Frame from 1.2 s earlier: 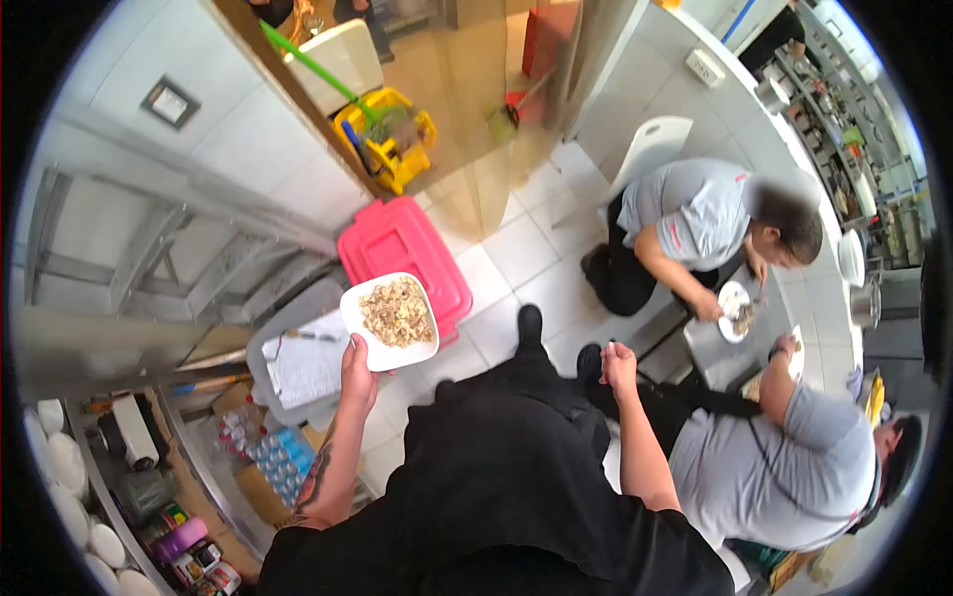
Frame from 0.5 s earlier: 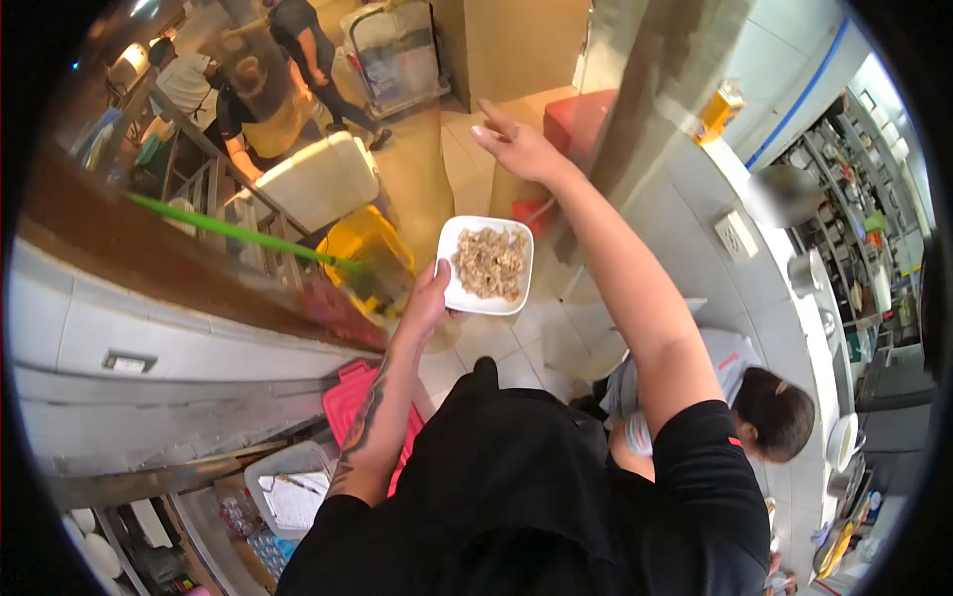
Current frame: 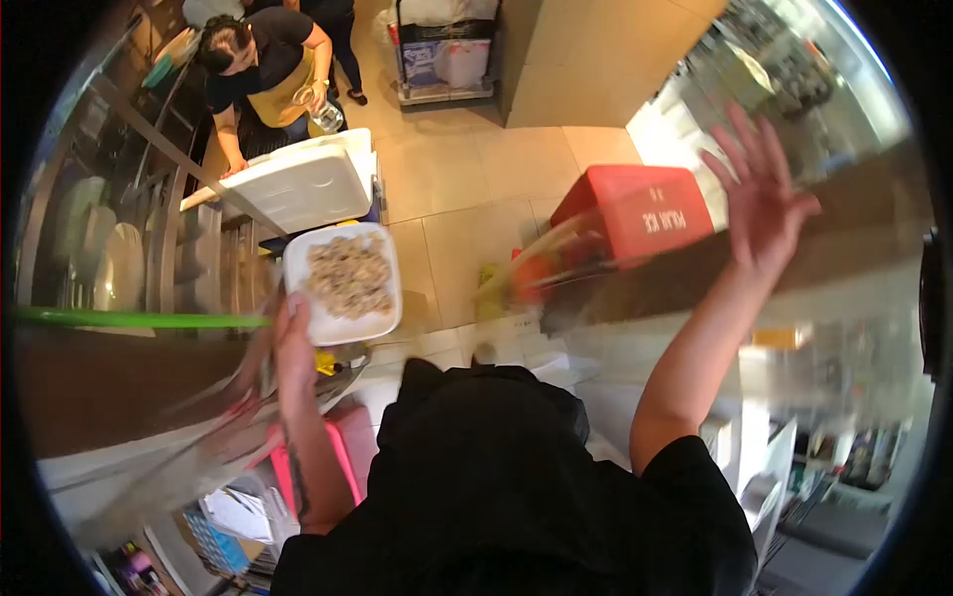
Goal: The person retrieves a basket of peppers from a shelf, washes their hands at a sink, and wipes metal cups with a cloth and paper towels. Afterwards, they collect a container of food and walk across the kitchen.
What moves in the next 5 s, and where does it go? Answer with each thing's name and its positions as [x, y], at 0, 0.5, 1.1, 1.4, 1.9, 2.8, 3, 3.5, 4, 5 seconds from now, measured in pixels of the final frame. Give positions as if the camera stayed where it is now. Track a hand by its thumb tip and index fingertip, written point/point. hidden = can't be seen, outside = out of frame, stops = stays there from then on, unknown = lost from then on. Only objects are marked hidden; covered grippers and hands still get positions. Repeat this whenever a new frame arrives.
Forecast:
white square bowl of food: [344, 282] [359, 156] [595, 47] [631, 48] [702, 58] [753, 76] [756, 72] [797, 120] [790, 154] [787, 199]
clear plastic strip curtain: [685, 253] [718, 165] hidden hidden hidden hidden hidden hidden hidden hidden
clear plastic strip curtain: [730, 97] [730, 97] [730, 97] [730, 97] [770, 105] [835, 188] [838, 180] hidden hidden hidden
left hand: [295, 292]/[309, 284] [327, 149]/[332, 155] [582, 30]/[585, 41] [619, 30]/[621, 41] [697, 41]/[698, 52] [751, 62]/[748, 66] [755, 60]/[752, 64] [794, 110]/[793, 115] [788, 146]/[786, 150] [786, 195]/[782, 195]
right hand: [822, 201]/[758, 115] [819, 128]/[807, 104] [749, 114]/[744, 117] [689, 70]/[688, 77] [757, 46]/[761, 52] [853, 146]/[856, 146] [849, 139]/[851, 142] [829, 172]/[827, 176] [801, 177]/[805, 183] [799, 170]/[806, 183]

